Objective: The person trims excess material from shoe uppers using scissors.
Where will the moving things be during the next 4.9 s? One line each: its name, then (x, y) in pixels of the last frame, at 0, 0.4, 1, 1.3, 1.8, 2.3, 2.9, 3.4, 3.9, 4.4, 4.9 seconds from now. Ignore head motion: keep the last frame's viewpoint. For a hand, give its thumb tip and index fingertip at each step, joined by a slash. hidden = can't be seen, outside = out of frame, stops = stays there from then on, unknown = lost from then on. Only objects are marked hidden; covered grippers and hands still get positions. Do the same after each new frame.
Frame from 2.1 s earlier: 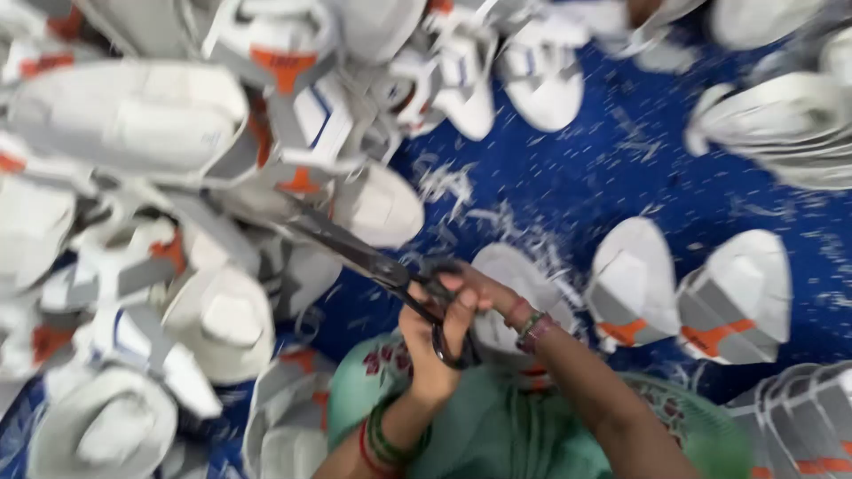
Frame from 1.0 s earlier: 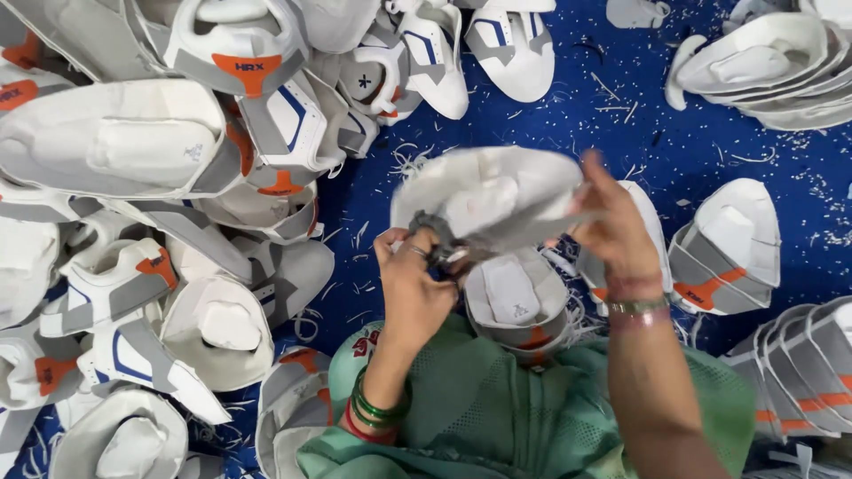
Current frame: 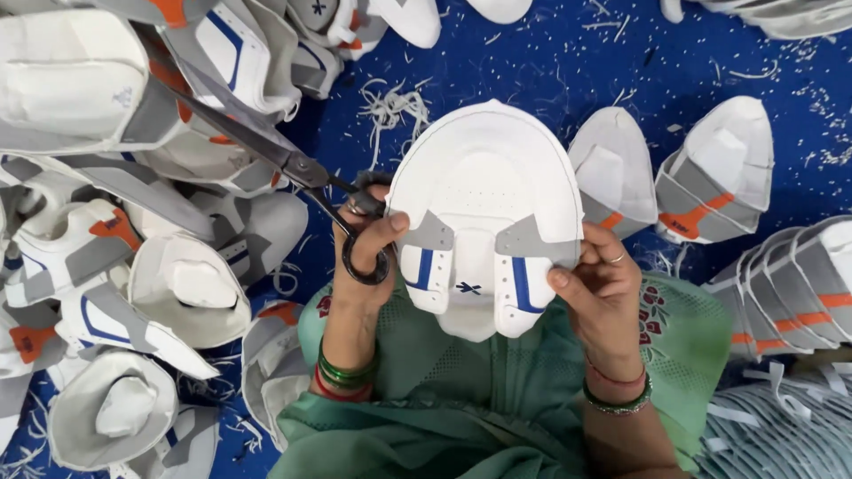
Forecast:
large black-handled scissors: (304, 170) (324, 171) (325, 170) (328, 171) (349, 172) (405, 179) (368, 158) (379, 166) (352, 170) (259, 178) (209, 319)
white and grey shoe upper: (485, 216) (500, 212) (506, 205) (504, 205) (514, 203) (508, 223) (497, 219) (490, 198) (484, 194) (641, 148) (435, 222)
left hand: (401, 223)/(400, 203) (424, 232)/(414, 213) (413, 229)/(411, 211) (415, 227)/(411, 212) (426, 242)/(420, 214) (457, 262)/(456, 247) (419, 203)/(429, 209) (443, 222)/(437, 227) (416, 214)/(416, 207) (330, 190)/(355, 176) (246, 320)/(224, 333)
right hand: (553, 273)/(571, 223) (564, 264)/(577, 225) (562, 284)/(583, 238) (562, 281)/(582, 237) (576, 260)/(587, 225) (583, 235)/(559, 226) (577, 233)/(556, 213) (468, 306)/(429, 278) (508, 322)/(483, 291) (547, 229)/(545, 208) (483, 267)/(476, 247)

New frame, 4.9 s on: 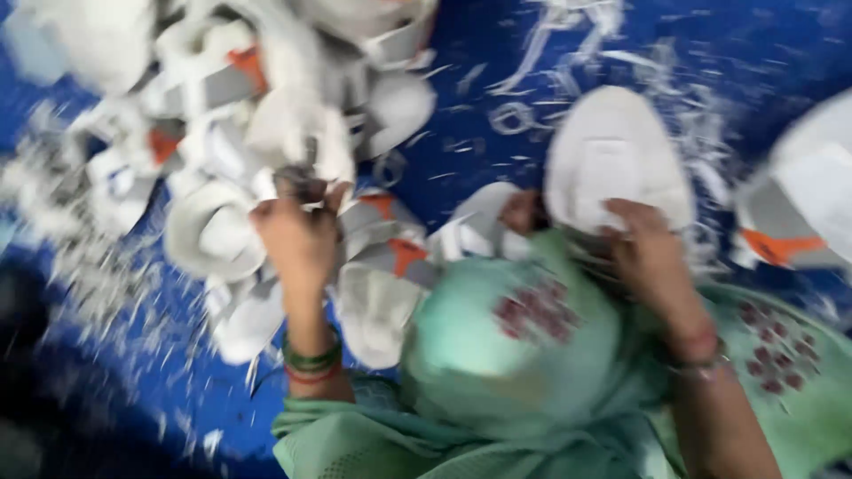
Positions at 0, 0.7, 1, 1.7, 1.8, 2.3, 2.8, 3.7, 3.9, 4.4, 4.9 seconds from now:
large black-handled scissors: (306, 173) (236, 130) (528, 44) outside outside outside outside outside (624, 16) (633, 38) (569, 17)
white and grey shoe upper: (616, 166) (655, 173) (655, 173) (655, 173) (655, 173) (655, 173) (655, 173) (655, 173) (655, 173) (655, 173) hidden
white and grey shoe upper: (379, 299) (486, 171) (795, 189) (678, 66) (682, 79) (711, 110) (743, 123) (739, 140) (743, 159) (708, 186) (715, 123)
left hand: (341, 188)/(316, 192) (379, 134)/(346, 125) (597, 127)/(569, 63) (582, 53)/(552, 24) (599, 67)/(580, 32) (635, 101)/(613, 66) (647, 111)/(633, 81) (643, 119)/(627, 82) (661, 144)/(647, 98) (652, 162)/(651, 138) (627, 91)/(603, 74)
right hand: (604, 232)/(608, 207) (649, 160)/(568, 160) outside (709, 176)/(726, 129) (710, 186)/(727, 143) (729, 226)/(757, 187) (745, 250)/(783, 208) (756, 265)/(803, 225) (776, 218)/(845, 164) outside/(801, 209) (793, 199)/(778, 172)

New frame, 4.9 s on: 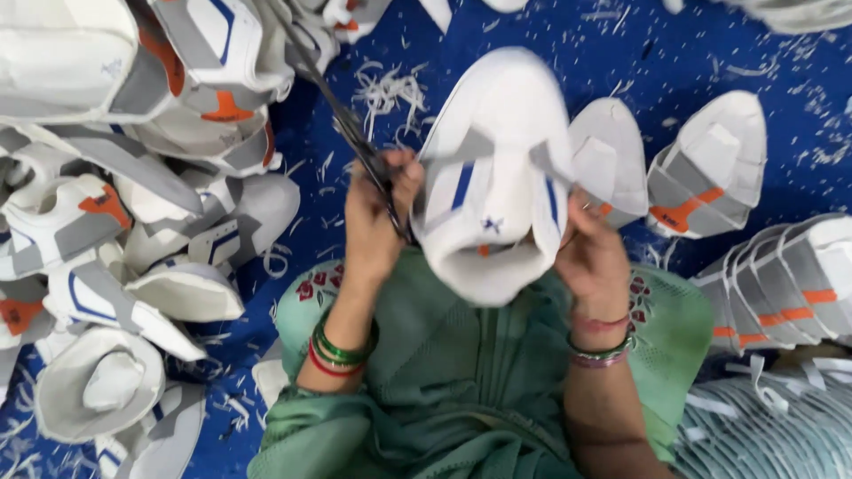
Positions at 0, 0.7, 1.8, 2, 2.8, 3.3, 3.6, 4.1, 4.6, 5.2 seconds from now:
large black-handled scissors: (357, 140) (372, 135) (266, 287) (274, 315) (173, 153) (372, 138) (345, 150) (313, 135) (310, 160) (276, 126)
white and grey shoe upper: (495, 176) (478, 184) (454, 176) (458, 149) stops
white and grey shoe upper: (268, 373) (268, 373) (268, 373) (268, 373) (395, 178) (494, 163) (481, 156) (470, 146) (460, 144) (426, 163)
left hand: (421, 176)/(404, 167) (441, 199)/(436, 171) (299, 313)/(257, 301) (310, 354)/(274, 332) (258, 163)/(266, 156) (443, 215)/(436, 174) (438, 206)/(427, 165) (414, 201)/(410, 157) (415, 213)/(407, 163) (349, 167)/(365, 140)
right hand: (577, 206)/(562, 189) (448, 292)/(446, 253) (453, 236)/(453, 229) (498, 211)/(493, 198) (528, 175)/(457, 168) (566, 228)/(545, 194) (543, 220)/(542, 196) (577, 199)/(563, 189) (564, 206)/(538, 176) (474, 270)/(458, 239)

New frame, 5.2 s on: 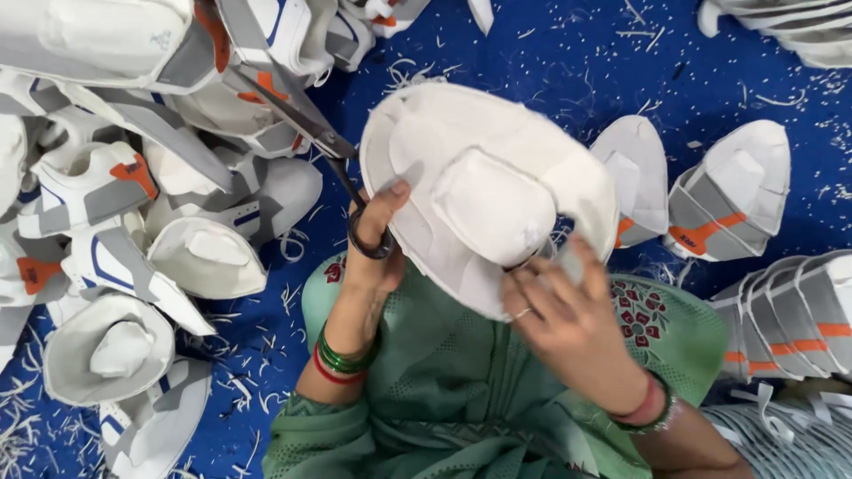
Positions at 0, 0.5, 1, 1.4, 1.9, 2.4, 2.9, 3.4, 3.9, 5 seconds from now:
large black-handled scissors: (330, 144) (328, 145) (382, 129) (358, 129) (337, 134) (361, 126) (326, 165) hidden hidden (319, 250)
white and grey shoe upper: (486, 200) (484, 200) (480, 227) (484, 208) (455, 177) (489, 205) (714, 118) (619, 180) stops
white and grey shoe upper: (632, 176) (632, 176) (632, 176) (632, 176) (649, 179) (688, 169) hidden hidden hidden hidden
left hand: (399, 192)/(415, 163) (389, 194)/(403, 165) (420, 208)/(423, 174) (404, 212)/(400, 181) (397, 174)/(392, 147) (418, 182)/(415, 156) (358, 171)/(383, 159) unknown
right hand: (517, 308)/(504, 276) (549, 316)/(528, 277) (533, 330)/(529, 312) (568, 298)/(566, 271) (588, 255)/(585, 224) (516, 315)/(527, 264) (619, 197)/(615, 170) (437, 356)/(420, 299) outside (484, 273)/(447, 254)

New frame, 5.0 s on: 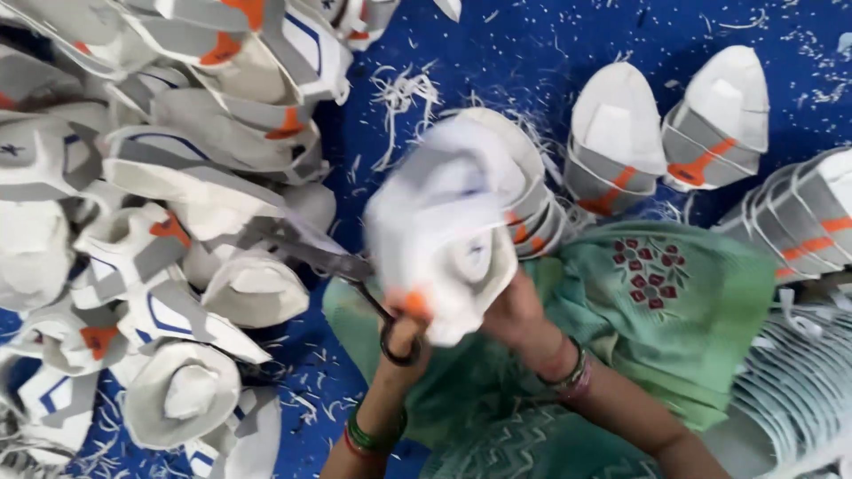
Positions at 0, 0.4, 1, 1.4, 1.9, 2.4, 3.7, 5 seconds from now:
large black-handled scissors: (343, 266) (381, 290) (385, 310) (383, 317) (390, 336) (379, 322) (362, 258) (371, 257)
white and grey shoe upper: (442, 233) (499, 254) (501, 259) (489, 266) (472, 273) (469, 274) (482, 250) (493, 244)
left hand: (422, 319)/(420, 306) (457, 329)/(460, 298) (457, 339)/(443, 316) (454, 341)/(442, 316) (454, 350)/(433, 321) (446, 338)/(434, 313) (412, 277)/(422, 282) (429, 290)/(420, 280)
right hand: (496, 257)/(459, 246) (567, 248)/(552, 235) (567, 267)/(560, 251) (562, 272)/(556, 254) (552, 267)/(547, 249) (559, 274)/(553, 253) (530, 352)/(507, 331) (519, 348)/(493, 326)

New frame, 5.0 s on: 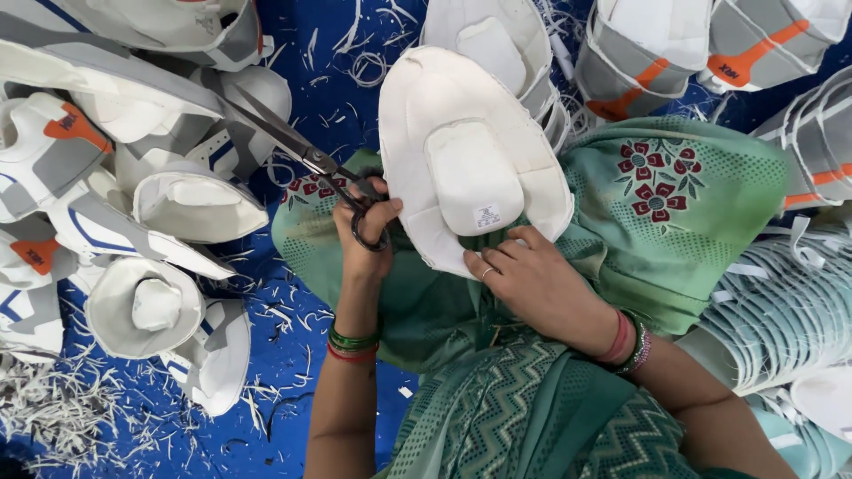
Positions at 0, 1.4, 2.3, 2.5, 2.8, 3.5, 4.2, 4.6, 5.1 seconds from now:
large black-handled scissors: (319, 162) (313, 180) (235, 235) (302, 243) (262, 207) (280, 207) (264, 240) (262, 237) (282, 231)
white and grey shoe upper: (473, 162) outside (732, 13) stops
white and grey shoe upper: hidden hidden (188, 22) (319, 170) (392, 228) (423, 222) (445, 205) (441, 202) (441, 176)
left hand: (394, 204)/(383, 191) (344, 193)/(355, 177) (327, 226)/(320, 204) (326, 222)/(308, 201) (349, 251)/(369, 213) (379, 257)/(375, 230) (385, 289)/(383, 239) (382, 285)/(379, 235) (374, 279)/(382, 231)
right hand: (496, 278)/(468, 252) (746, 9)/(750, 26) (265, 14)/outside (386, 218)/(383, 208) (525, 176)/(512, 145) (503, 243)/(500, 211) (540, 215)/(528, 185) (537, 215)/(527, 188) (542, 182)/(523, 162)

